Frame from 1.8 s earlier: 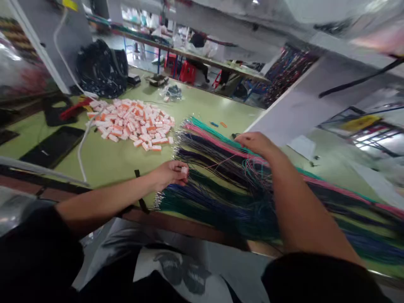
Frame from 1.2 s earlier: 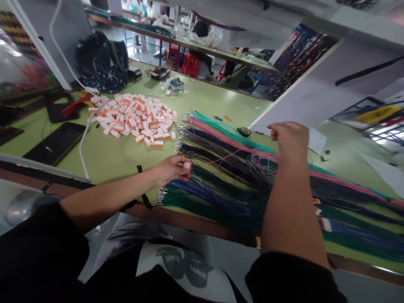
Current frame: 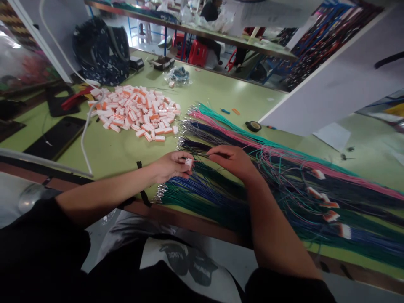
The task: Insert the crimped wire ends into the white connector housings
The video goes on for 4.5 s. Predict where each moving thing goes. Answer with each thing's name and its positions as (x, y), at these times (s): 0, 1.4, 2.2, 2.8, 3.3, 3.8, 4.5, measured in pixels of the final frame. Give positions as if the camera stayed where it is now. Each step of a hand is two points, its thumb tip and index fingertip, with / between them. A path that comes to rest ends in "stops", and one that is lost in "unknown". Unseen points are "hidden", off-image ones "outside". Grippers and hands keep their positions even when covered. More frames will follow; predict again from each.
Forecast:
white and orange connector housing: (189, 162) (190, 162) (200, 147) (231, 138) (246, 149) (243, 147) (231, 142)
black tape roll: (253, 126) (253, 126) (253, 126) (253, 126) (253, 126) (253, 126) (247, 147)
teal crimped wire: (210, 154) (237, 156) hidden hidden hidden hidden hidden
left hand: (193, 168)/(192, 160) (193, 166)/(194, 158) (199, 151)/(203, 144) (235, 154)/(227, 165) (239, 164)/(240, 166) (233, 167)/(230, 166) (228, 162)/(225, 158)
right hand: (210, 155)/(207, 156) (197, 160)/(195, 166) (201, 163)/(205, 166) (225, 159)/(224, 160) (244, 144)/(238, 149) unknown

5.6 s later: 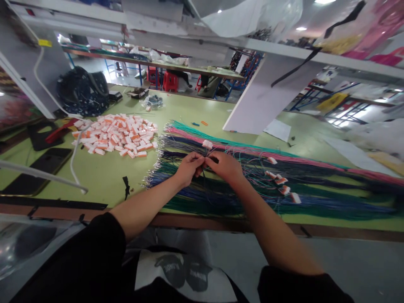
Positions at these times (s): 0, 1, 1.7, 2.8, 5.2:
white and orange connector housing: (208, 145) (214, 148) (209, 151) (204, 142) (256, 184)
black tape roll: hidden (203, 148) hidden hidden (211, 140)
left hand: (208, 157)/(201, 160) (210, 159)/(203, 160) (207, 159)/(204, 157) (202, 156)/(203, 158) (134, 162)/(141, 161)
right hand: (206, 158)/(206, 162) (206, 158)/(204, 155) (204, 156)/(206, 157) (209, 157)/(206, 155) (166, 195)/(164, 198)

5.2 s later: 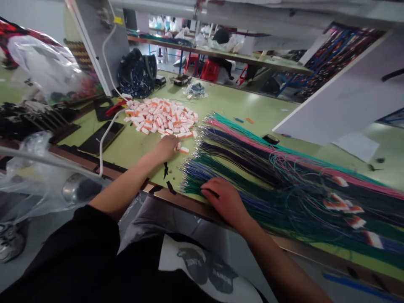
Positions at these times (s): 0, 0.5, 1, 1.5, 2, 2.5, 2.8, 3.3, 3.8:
white and orange connector housing: (177, 146) (185, 165) (196, 181) (196, 181) (195, 182) (196, 185) (195, 183) (190, 190) (192, 184)
green crimped wire: hidden (202, 178) (207, 189) (205, 192) (204, 191) (201, 191) (211, 196) (208, 200) hidden
blue crimped wire: hidden hidden hidden hidden hidden hidden (218, 176) (220, 177) (204, 172)
left hand: (173, 148)/(179, 149) (188, 161)/(189, 161) (194, 187)/(197, 169) (196, 188)/(198, 174) (197, 189)/(200, 176) (198, 190)/(200, 177) (196, 189)/(198, 177) (192, 200)/(194, 187) (193, 188)/(194, 176)
right hand: (203, 188)/(200, 190) (205, 180)/(201, 179) (210, 190)/(205, 190) (210, 190)/(205, 195) (207, 191)/(202, 196) (201, 190)/(197, 195) (219, 177)/(213, 179) (221, 176)/(219, 178) (208, 175)/(203, 172)

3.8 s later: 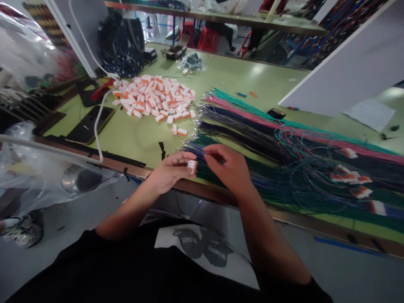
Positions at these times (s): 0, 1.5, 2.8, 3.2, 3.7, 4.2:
blue crimped wire: (205, 153) (201, 167) hidden hidden hidden hidden
dark green crimped wire: hidden hidden (236, 148) (225, 149) (205, 166) (202, 169)
right hand: (209, 156)/(203, 153) (205, 169)/(202, 173) (237, 149)/(234, 152) (227, 151)/(223, 148) (208, 168)/(207, 173) (204, 169)/(203, 175)

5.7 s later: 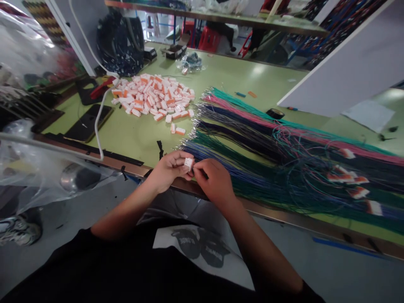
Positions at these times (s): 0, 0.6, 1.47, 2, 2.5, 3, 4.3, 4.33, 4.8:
white and orange connector housing: (189, 163) (189, 165) (190, 165) (191, 164) (199, 153) (208, 137) (209, 139) (209, 139) (209, 150)
black crimped wire: hidden hidden (232, 136) (237, 135) (225, 138) (222, 136) (216, 143) (216, 143) (216, 153)
left hand: (195, 168)/(192, 159) (194, 168)/(192, 160) (195, 170)/(194, 161) (197, 167)/(194, 160) (205, 157)/(203, 149) (211, 144)/(211, 134) (212, 144)/(211, 135) (212, 144)/(211, 135) (214, 154)/(211, 146)
right hand: (196, 167)/(193, 174) (200, 169)/(197, 176) (236, 137)/(231, 138) (249, 137)/(242, 138) (228, 142)/(220, 137) (224, 138)/(220, 139) (218, 144)/(215, 149) (218, 144)/(216, 149) (220, 146)/(218, 154)

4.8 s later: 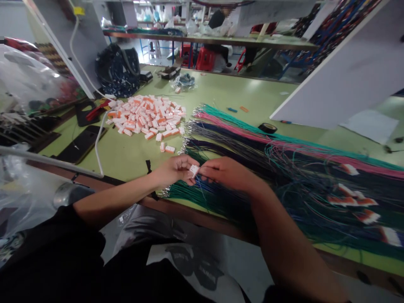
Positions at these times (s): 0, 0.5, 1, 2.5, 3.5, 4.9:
white and orange connector housing: (194, 170) (195, 163) (195, 162) (193, 156) stops
grey crimped wire: hidden (237, 140) (248, 135) (204, 157) (199, 157) hidden
left hand: (197, 174)/(196, 165) (198, 168)/(199, 160) (199, 166)/(198, 160) (193, 161)/(195, 152) (196, 160)/(194, 152) (198, 161)/(197, 152)
right hand: (205, 165)/(204, 173) (238, 143)/(234, 145) (246, 139)/(242, 148) (207, 157)/(205, 160) (200, 157)/(199, 160) (227, 127)/(224, 127)

